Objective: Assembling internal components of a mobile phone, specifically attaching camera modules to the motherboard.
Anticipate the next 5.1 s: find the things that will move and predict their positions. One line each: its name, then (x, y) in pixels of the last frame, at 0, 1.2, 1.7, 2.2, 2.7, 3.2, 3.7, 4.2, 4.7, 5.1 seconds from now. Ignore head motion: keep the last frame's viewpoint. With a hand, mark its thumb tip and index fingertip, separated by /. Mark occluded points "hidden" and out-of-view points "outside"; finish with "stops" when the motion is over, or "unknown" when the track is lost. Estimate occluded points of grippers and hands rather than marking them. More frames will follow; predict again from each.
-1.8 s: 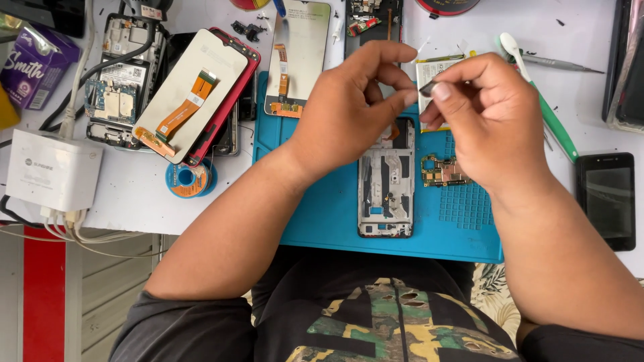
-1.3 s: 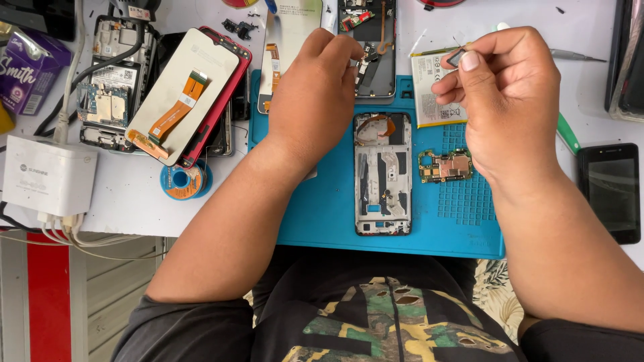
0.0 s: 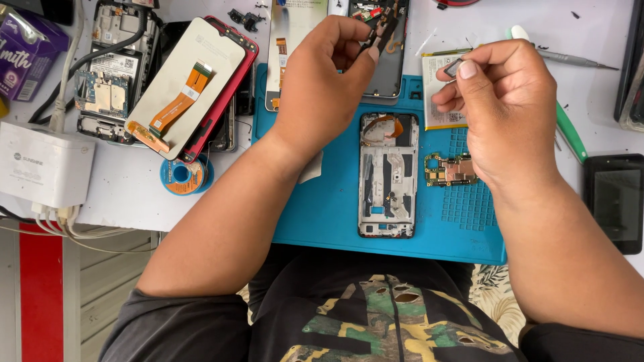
black speaker module: (377, 32) (419, 77) (377, 74) hidden hidden hidden hidden hidden hidden hidden
small charging sub-board: (390, 198) (390, 198) (390, 198) (390, 198) (386, 191) hidden hidden hidden hidden (373, 124)
left hand: (371, 52)/(368, 38) (400, 83)/(403, 61) (358, 74)/(361, 63) (389, 127)/(388, 115) (384, 204)/(395, 199) (372, 185)/(373, 197) (384, 176)/(392, 172) unknown
right hand: (465, 65)/(467, 61) (448, 78)/(450, 91) (460, 74)/(453, 74) (461, 84)/(469, 93) (469, 108)/(463, 121) (461, 113)/(462, 123) (429, 147)/(415, 151) (405, 202)/(397, 199) (398, 197)/(396, 199) (391, 208)/(388, 213)

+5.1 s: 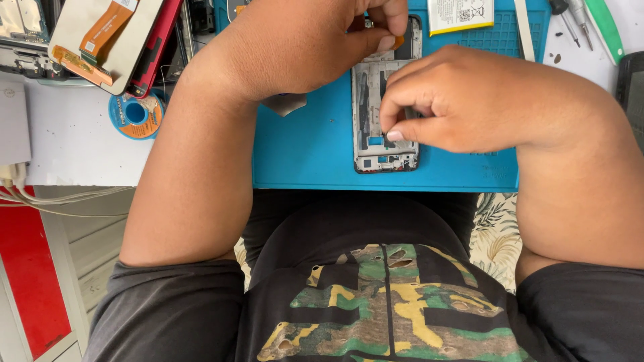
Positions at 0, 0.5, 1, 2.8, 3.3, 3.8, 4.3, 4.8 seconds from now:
small charging sub-board: (368, 20) (367, 21) (367, 20) hidden hidden (411, 6) outside outside
left hand: (389, 34)/(392, 36) (386, 28)/(389, 30) (380, 25)/(385, 32) unknown
right hand: (395, 129)/(391, 136) (386, 113)/(387, 120) (393, 122)/(397, 126) (377, 111)/(372, 117) (387, 114)/(383, 124) outside/(453, 20) outside outside

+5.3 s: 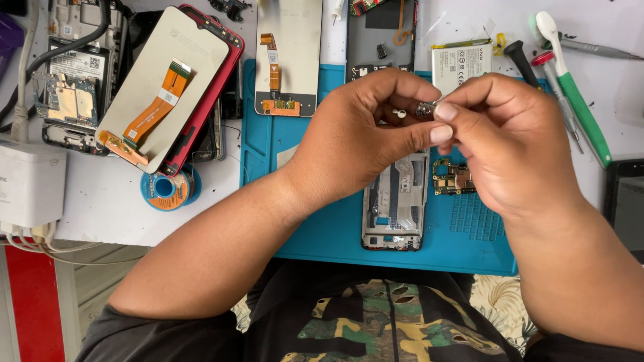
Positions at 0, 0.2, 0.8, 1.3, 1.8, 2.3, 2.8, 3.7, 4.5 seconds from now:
small grey square module: hidden hidden (430, 105) (427, 113) (438, 101) (437, 103) (445, 99) (476, 80) (465, 150)
small charging sub-board: (423, 109) (426, 103) (420, 103) (385, 75) (351, 49) (360, 43) hidden hidden hidden
left hand: (446, 135)/(441, 109) (435, 114)/(446, 108) (412, 91)/(428, 88) (419, 104)/(424, 119) (343, 39)/(360, 27) (290, 21)/(351, 1) (303, 31)/(355, 2) (378, 60)/(387, 40) (397, 120)/(402, 110)
right hand: (442, 110)/(444, 114) (447, 112)/(442, 113) (447, 106)/(442, 112) (442, 111)/(437, 119) (454, 104)/(452, 110) (453, 106)/(450, 110) (461, 103)/(458, 108) (493, 86)/(492, 84) (476, 140)/(472, 140)

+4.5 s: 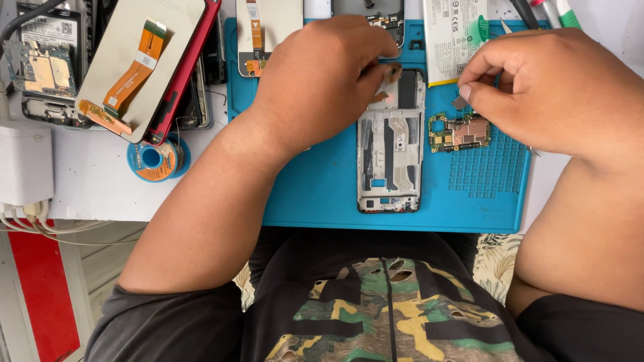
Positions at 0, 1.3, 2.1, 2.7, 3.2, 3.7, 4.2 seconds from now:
orange flex ribbon cable: (388, 78) (388, 29) (413, 40) (407, 55) (358, 27) (390, 142) hidden
left hand: (385, 65)/(390, 55) (374, 30)/(394, 30) (378, 1)/(381, 23) (377, 7)/(372, 38) (358, 3)/(369, 18) (411, 150)/(402, 130) (427, 141)/(424, 88)
right hand: (471, 88)/(468, 90) (412, 85)/(425, 42) (440, 53)/(453, 31) (445, 67)/(474, 38) (491, 27)/(494, 17) (461, 156)/(468, 120) (463, 148)/(474, 128)

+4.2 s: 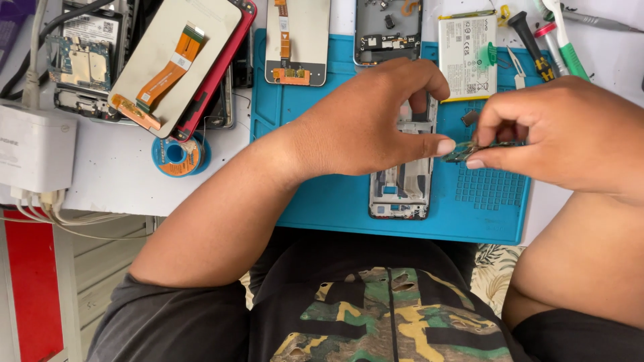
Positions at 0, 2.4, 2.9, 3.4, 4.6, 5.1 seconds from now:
green motherboard with copper shields: (473, 150) hidden hidden hidden outside outside
phone back cover holding parts: (388, 30) (436, 135) (412, 106) (419, 118) (446, 111) (446, 111)
small black camera module: (389, 21) hidden hidden hidden (432, 92) (464, 69)
right hand: (472, 159)/(483, 142) (459, 180)/(474, 97) (446, 135)/(429, 65) (430, 127)/(426, 88) (451, 87)/(449, 82) (471, 72)/(480, 60)

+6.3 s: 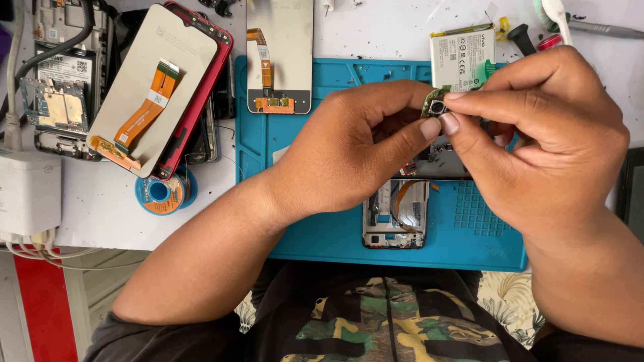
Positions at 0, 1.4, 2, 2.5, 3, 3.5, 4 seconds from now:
green motherboard with copper shields: (439, 103) (467, 107) (464, 107) (469, 112) (460, 115) (462, 119) (477, 120)
small black camera module: (437, 107) (453, 116) (449, 120) (449, 125) (448, 126) (452, 124) (453, 121)
left hand: (436, 128)/(453, 124) (436, 123)/(446, 108) (429, 125)/(431, 114) (432, 132)/(439, 118) (430, 132)/(445, 114) (440, 144)/(457, 107) (454, 150)/(460, 126)
right hand: (445, 99)/(454, 94) (465, 115)/(500, 94) (461, 111)/(490, 90) (461, 117)/(493, 104) (459, 117)/(489, 111) (466, 122)/(505, 107) (462, 121)/(517, 108)

